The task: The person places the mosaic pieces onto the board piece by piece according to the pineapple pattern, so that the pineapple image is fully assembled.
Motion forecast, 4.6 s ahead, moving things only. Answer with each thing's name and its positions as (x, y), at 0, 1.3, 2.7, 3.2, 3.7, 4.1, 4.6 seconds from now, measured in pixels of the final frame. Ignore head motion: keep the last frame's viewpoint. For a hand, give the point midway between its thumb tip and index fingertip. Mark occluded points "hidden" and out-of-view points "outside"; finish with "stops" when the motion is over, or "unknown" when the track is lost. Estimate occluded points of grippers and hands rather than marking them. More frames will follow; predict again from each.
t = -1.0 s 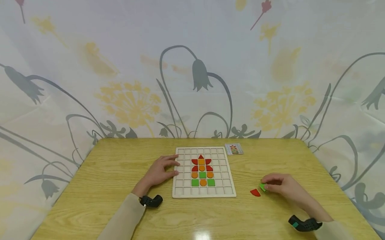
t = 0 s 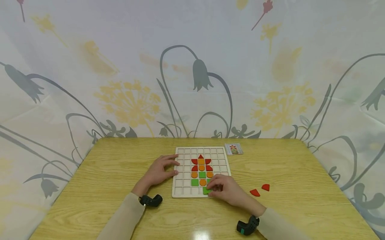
red quarter-circle mosaic piece: (266, 187) (266, 187) (266, 187) (266, 187) (266, 182) (261, 176) (237, 178)
right hand: (208, 191) (206, 191) (258, 175) (262, 184) (262, 182) (257, 176) (235, 179)

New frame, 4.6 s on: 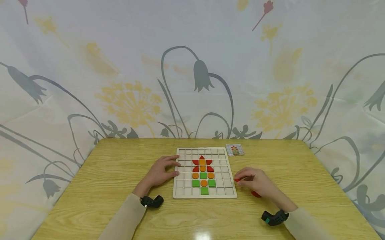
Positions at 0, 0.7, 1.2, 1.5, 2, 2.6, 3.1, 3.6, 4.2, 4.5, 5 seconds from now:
red quarter-circle mosaic piece: (238, 179) (219, 188) (216, 188) (214, 189) stops
red quarter-circle mosaic piece: (256, 195) (256, 195) (256, 195) (256, 195) (256, 195) (256, 195) (256, 195) (256, 195) (255, 192) (256, 189) (243, 181)
right hand: (236, 180) (218, 189) (217, 185) (215, 187) (214, 189) (214, 189) (220, 185) (248, 185) (254, 193) (253, 190) (243, 180)

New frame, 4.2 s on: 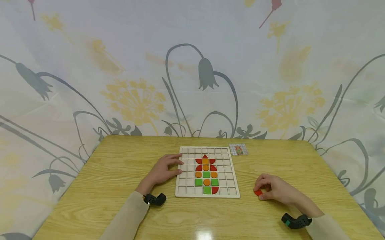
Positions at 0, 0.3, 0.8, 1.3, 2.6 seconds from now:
red quarter-circle mosaic piece: (258, 193) (259, 190) (246, 181) (224, 182) (200, 189)
right hand: (257, 194) (257, 191) (246, 180) (225, 181) (200, 186)

